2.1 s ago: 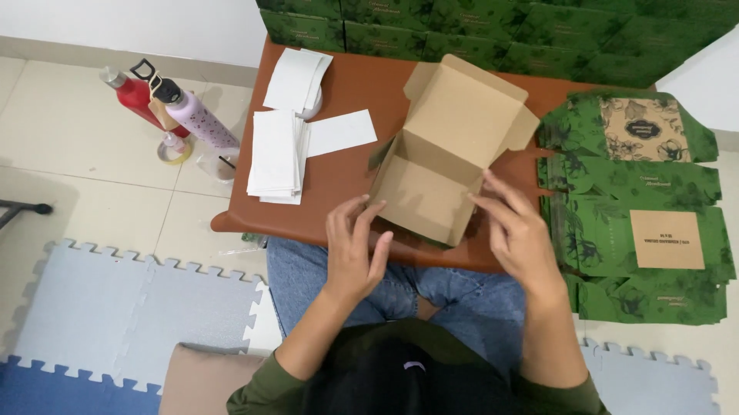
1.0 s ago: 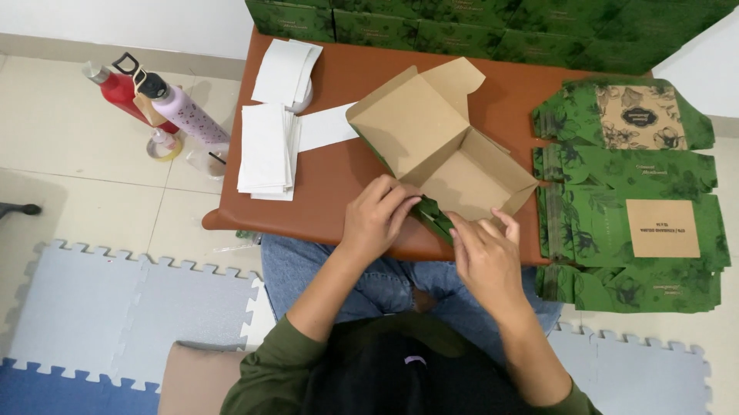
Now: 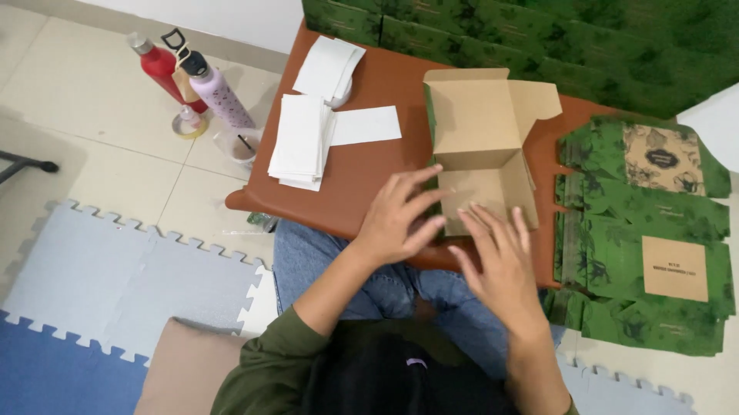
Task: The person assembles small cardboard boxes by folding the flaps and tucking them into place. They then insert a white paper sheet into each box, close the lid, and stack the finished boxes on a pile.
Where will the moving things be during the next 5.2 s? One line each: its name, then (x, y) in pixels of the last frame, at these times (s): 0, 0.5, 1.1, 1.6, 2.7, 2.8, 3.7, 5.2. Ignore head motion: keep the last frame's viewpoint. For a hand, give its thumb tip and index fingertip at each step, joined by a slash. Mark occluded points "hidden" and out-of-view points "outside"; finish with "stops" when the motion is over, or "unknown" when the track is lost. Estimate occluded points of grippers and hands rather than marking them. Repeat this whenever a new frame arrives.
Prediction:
green and kraft cardboard box: (483, 173) (489, 169) (496, 176) (517, 168) (490, 177) (491, 175) (510, 196) (517, 196)
white paper sheet: (365, 124) (366, 125) (365, 118) (494, 205) (475, 195) (477, 193) (495, 197) hidden
left hand: (442, 215)/(449, 193) (392, 157)/(378, 118) (379, 126)/(387, 115) (455, 199)/(457, 164) (451, 188)/(450, 188) (450, 186)/(451, 188) (450, 165)/(448, 143) (455, 218)/(457, 206)
right hand: (450, 247)/(458, 212) (482, 241)/(471, 231) (482, 245)/(472, 233) (515, 224)/(555, 187) (500, 191)/(499, 196) (500, 192)/(497, 198) (570, 200)/(577, 188) (537, 247)/(543, 235)

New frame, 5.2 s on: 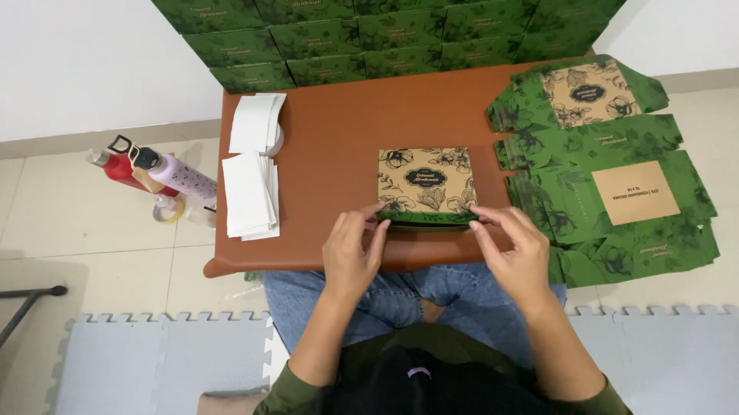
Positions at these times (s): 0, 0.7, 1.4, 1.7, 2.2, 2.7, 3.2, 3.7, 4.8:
green and kraft cardboard box: (426, 187) (422, 190) (254, 5) outside outside outside outside hidden hidden
left hand: (386, 223)/(383, 212) (382, 226)/(382, 221) (231, 95)/(172, 36) outside outside outside outside (402, 236)/(403, 208) (555, 259)/(557, 205)
right hand: (472, 224)/(470, 211) (467, 229)/(464, 224) (363, 98)/(369, 55) outside outside outside (250, 25)/outside (415, 238)/(414, 204) (573, 296)/(580, 254)

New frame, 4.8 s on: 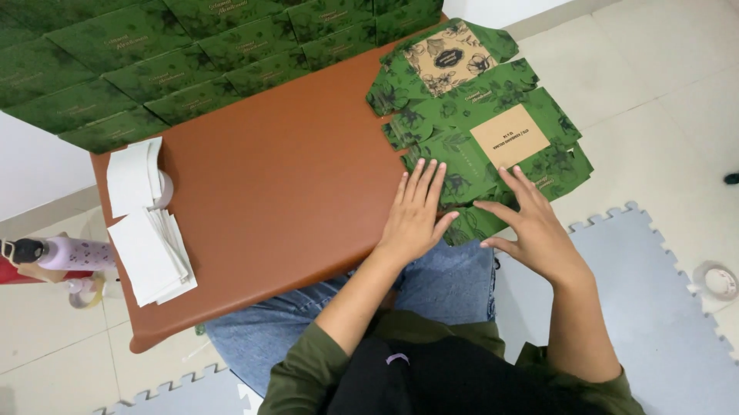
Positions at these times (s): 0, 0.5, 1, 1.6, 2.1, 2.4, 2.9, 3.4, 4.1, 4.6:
green and kraft flat box blank: (488, 120) (488, 114) (535, 75) (300, 176) (299, 185) (291, 173) (296, 171) (302, 196) (308, 194) (310, 195)
left hand: (458, 215)/(443, 167) (456, 214)/(434, 162) (445, 231)/(410, 179) (330, 263)/(300, 217) (299, 273)/(296, 266) (290, 243)/(261, 224) (281, 233)/(277, 208) (287, 295)/(283, 248) (246, 229)/(221, 211) (250, 231)/(224, 212)
right hand: (480, 243)/(473, 204) (515, 208)/(506, 191) (684, 93)/(677, 77) (417, 197)/(412, 194) (391, 247)/(428, 215) (302, 268)/(285, 233) (302, 262)/(296, 218) (387, 253)/(358, 216) (364, 200)/(364, 169) (269, 263)/(256, 231)

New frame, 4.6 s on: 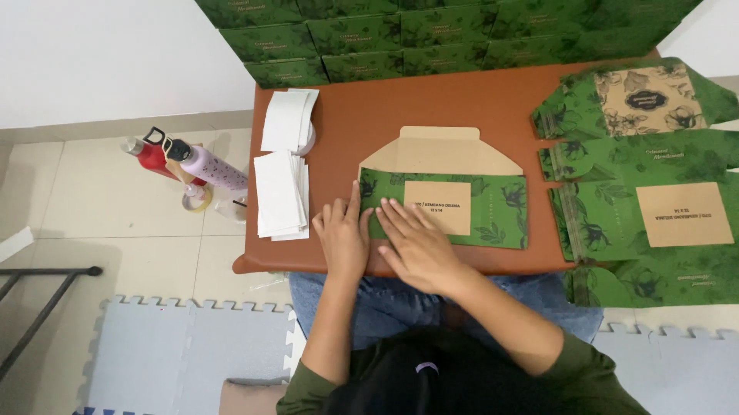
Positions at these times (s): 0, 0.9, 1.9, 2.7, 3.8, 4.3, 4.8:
green and kraft flat box blank: (441, 198) (424, 218) (426, 220) (442, 224) (403, 219) (431, 158) (428, 164)
left hand: (370, 210)/(357, 185) (421, 229)/(409, 195) (424, 229)/(410, 195) (386, 255)/(372, 221) (394, 261)/(378, 231) (438, 255)/(434, 228) (382, 235)/(388, 227)
right hand: (382, 249)/(379, 214) (453, 272)/(490, 219) (475, 278)/(490, 238) (529, 226)/(563, 197) (452, 248)/(449, 218) (484, 103)/(507, 56) (487, 237)/(474, 229)

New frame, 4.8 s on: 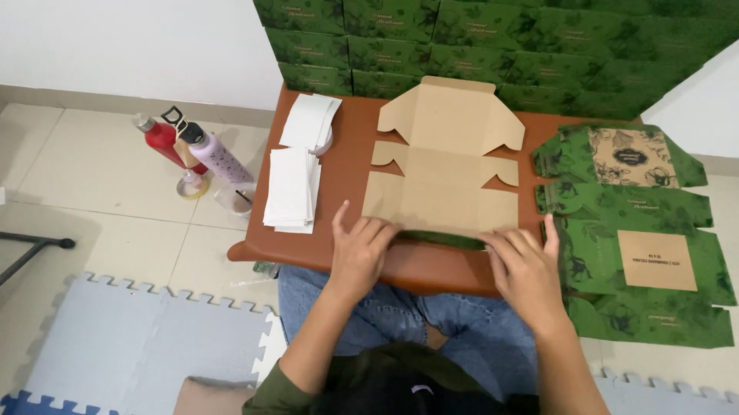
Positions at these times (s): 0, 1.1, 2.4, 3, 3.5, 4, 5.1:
green and kraft flat box blank: (446, 173) (443, 183) (467, 188) (464, 188) (453, 187) (453, 184) (450, 211)
left hand: (391, 233)/(399, 226) (407, 270)/(405, 252) (453, 286)/(461, 265) (409, 259)/(401, 238) (422, 258)/(416, 252) (426, 258)/(403, 253) (433, 226)/(424, 199)
right hand: (490, 248)/(479, 239) (322, 158)/(305, 133) (488, 296)/(487, 268) (488, 276)/(481, 262) (488, 274)/(488, 250) (483, 221)/(469, 188) (476, 234)/(474, 209)

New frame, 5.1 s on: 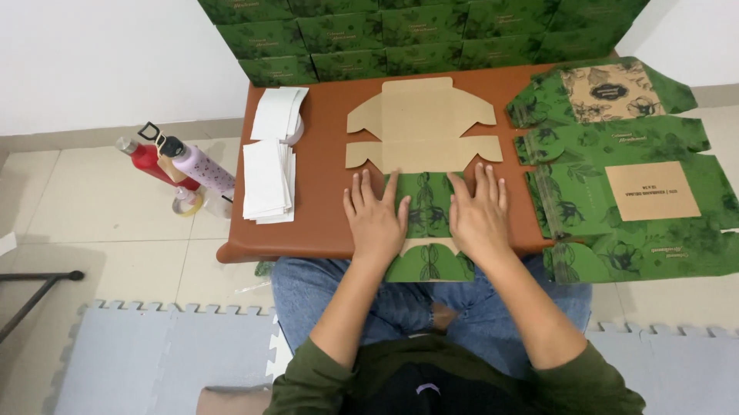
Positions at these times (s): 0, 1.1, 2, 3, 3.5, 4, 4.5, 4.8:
green and kraft flat box blank: (424, 179) (424, 175) (423, 174) (411, 185) (402, 185) (397, 181) (393, 183) (425, 169)
left hand: (408, 197)/(396, 171) (398, 155)/(384, 142) (400, 118)/(396, 97) (334, 176)/(319, 151) (392, 217)/(407, 217) (411, 214)/(414, 214) (425, 239)/(429, 243) (356, 211)/(373, 197)
right hand: (454, 199)/(449, 173) (450, 152)/(454, 133) (446, 119)/(433, 93) (488, 295)/(496, 251) (470, 259)/(465, 255) (447, 245)/(443, 242) (494, 230)/(480, 215) (493, 265)/(487, 251)

